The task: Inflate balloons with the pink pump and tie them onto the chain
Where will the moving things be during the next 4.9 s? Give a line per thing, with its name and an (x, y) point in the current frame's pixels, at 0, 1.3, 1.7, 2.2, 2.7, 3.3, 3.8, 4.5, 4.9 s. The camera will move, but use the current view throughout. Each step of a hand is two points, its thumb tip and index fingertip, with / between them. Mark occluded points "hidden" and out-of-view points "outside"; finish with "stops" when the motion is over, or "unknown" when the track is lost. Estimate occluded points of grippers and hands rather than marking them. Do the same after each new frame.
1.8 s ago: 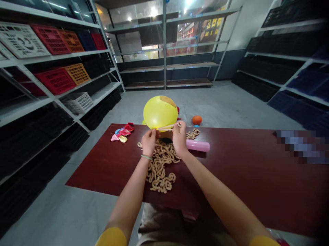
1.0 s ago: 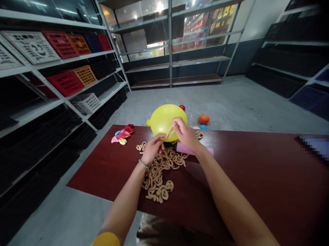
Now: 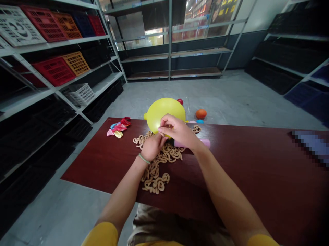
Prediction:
bright yellow balloon: (164, 115) (153, 113) (159, 113) (149, 114) (145, 113) (162, 113) (157, 112) (167, 50) (154, 6)
short tan chain piece: (161, 133) (154, 130) (155, 130) (149, 131) (152, 132) (155, 132) (155, 130) (176, 92) (137, 41)
left hand: (166, 137)/(164, 140) (159, 130)/(159, 131) (162, 134)/(161, 134) (155, 131)/(153, 131) (156, 132)/(154, 133) (155, 129)/(153, 131) (156, 129)/(154, 132) (180, 102)/(176, 93) (167, 112)/(169, 108)
right hand: (161, 127)/(162, 126) (164, 125)/(161, 127) (162, 129)/(161, 131) (159, 132)/(159, 133) (157, 132)/(158, 133) (165, 126)/(166, 129) (169, 124)/(168, 126) (197, 127)/(195, 118) (188, 140)/(182, 134)

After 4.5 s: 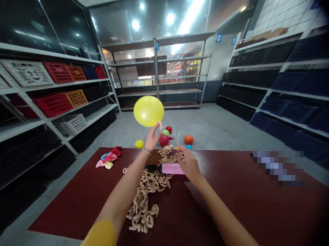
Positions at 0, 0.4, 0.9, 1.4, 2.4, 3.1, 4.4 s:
bright yellow balloon: (149, 111) (143, 92) (145, 137) stops
pale cream balloon: (108, 165) (108, 165) (106, 166) (110, 164) (131, 154) (123, 154) (134, 151)
pink hand pump: (170, 169) (168, 171) (162, 172) (161, 170) (160, 168) (155, 170) (156, 167)
short tan chain piece: (160, 126) (132, 96) hidden hidden hidden hidden hidden
left hand: (163, 134)/(161, 127) (154, 142)/(156, 138) (112, 164)/(111, 160) (113, 163)/(112, 167) (137, 157)/(132, 151) (132, 155)/(122, 151) (141, 158)/(136, 156)
right hand: (178, 154)/(176, 146) (173, 166)/(168, 161) (165, 173)/(161, 166) (170, 171)/(167, 161) (170, 173)/(168, 162) (167, 174)/(165, 163) (166, 172)/(165, 161)

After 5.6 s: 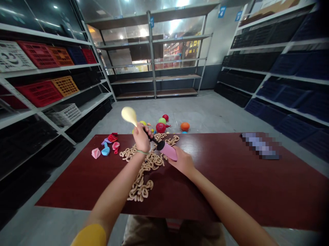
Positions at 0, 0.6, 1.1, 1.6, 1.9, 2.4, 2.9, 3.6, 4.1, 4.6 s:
pale cream balloon: (129, 115) (139, 120) (121, 113) (108, 109) (123, 115) (105, 108) (134, 118) (143, 110) (96, 100) (116, 123)
pink hand pump: (167, 150) (168, 150) (165, 148) (162, 151) (164, 148) (160, 151) (164, 149) (169, 146) (163, 149) (164, 151)
left hand: (142, 121)/(145, 128) (152, 126)/(154, 134) (136, 117)/(141, 124) (123, 114)/(126, 122) (138, 120)/(142, 127) (124, 117)/(125, 122) (147, 127)/(150, 134) (151, 124)/(154, 131) (124, 112)/(127, 119) (139, 126)/(142, 133)

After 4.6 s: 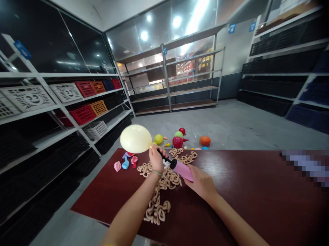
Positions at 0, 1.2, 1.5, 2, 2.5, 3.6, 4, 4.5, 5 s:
pale cream balloon: (136, 139) (131, 127) (146, 129) (132, 132) (140, 135) (115, 128) (137, 139) (125, 137) (132, 137)
left hand: (155, 142)/(158, 148) (153, 134)/(157, 140) (161, 142)/(165, 148) (154, 136)/(158, 142) (160, 144)/(164, 149) (142, 133)/(144, 141) (161, 143)/(163, 151) (152, 137)/(155, 143) (153, 140)/(159, 147)

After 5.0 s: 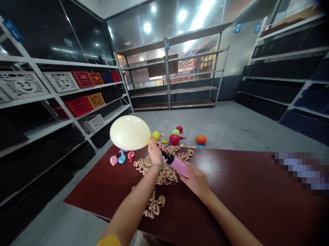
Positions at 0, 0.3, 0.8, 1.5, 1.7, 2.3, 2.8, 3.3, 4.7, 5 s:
pale cream balloon: (130, 133) (130, 133) (133, 137) (147, 128) (148, 137) (158, 138) (160, 137) (166, 140) (154, 132) (166, 136)
pink hand pump: (176, 164) (180, 161) (170, 168) (165, 170) (164, 169) (164, 164) stops
left hand: (152, 136)/(157, 144) (152, 135)/(157, 142) (150, 140)/(156, 146) (153, 147)/(154, 155) (158, 152)/(158, 160) (163, 158)/(161, 166) (163, 157)/(161, 167) (166, 162)/(164, 172) (155, 151)/(156, 155) (156, 152)/(158, 155)
right hand: (183, 172)/(184, 163) (183, 172)/(184, 163) (181, 172)/(183, 162) (179, 176)/(177, 164) (179, 175)/(177, 163) (179, 172)/(179, 161) (182, 170)/(179, 157) (164, 160)/(152, 158) (174, 176)/(169, 174) (173, 172)/(173, 173)

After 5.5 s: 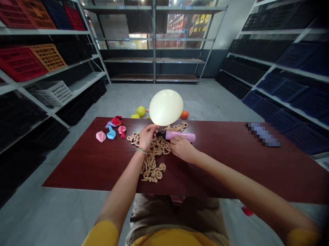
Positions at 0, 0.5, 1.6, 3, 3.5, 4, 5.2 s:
pale cream balloon: (166, 107) (168, 108) (171, 118) (158, 108) (160, 116) (162, 118) (170, 118)
short tan chain piece: (171, 146) (175, 141) (151, 117) (158, 127) (157, 122) (156, 119) (145, 129)
left hand: (157, 125)/(159, 127) (158, 126)/(160, 128) (157, 128)/(158, 128) (152, 123)/(154, 127) (153, 124)/(151, 123) (157, 124)/(157, 125) (160, 128)/(160, 136)
right hand: (171, 149)/(171, 149) (177, 137)/(174, 135) (153, 110)/(152, 111) unknown

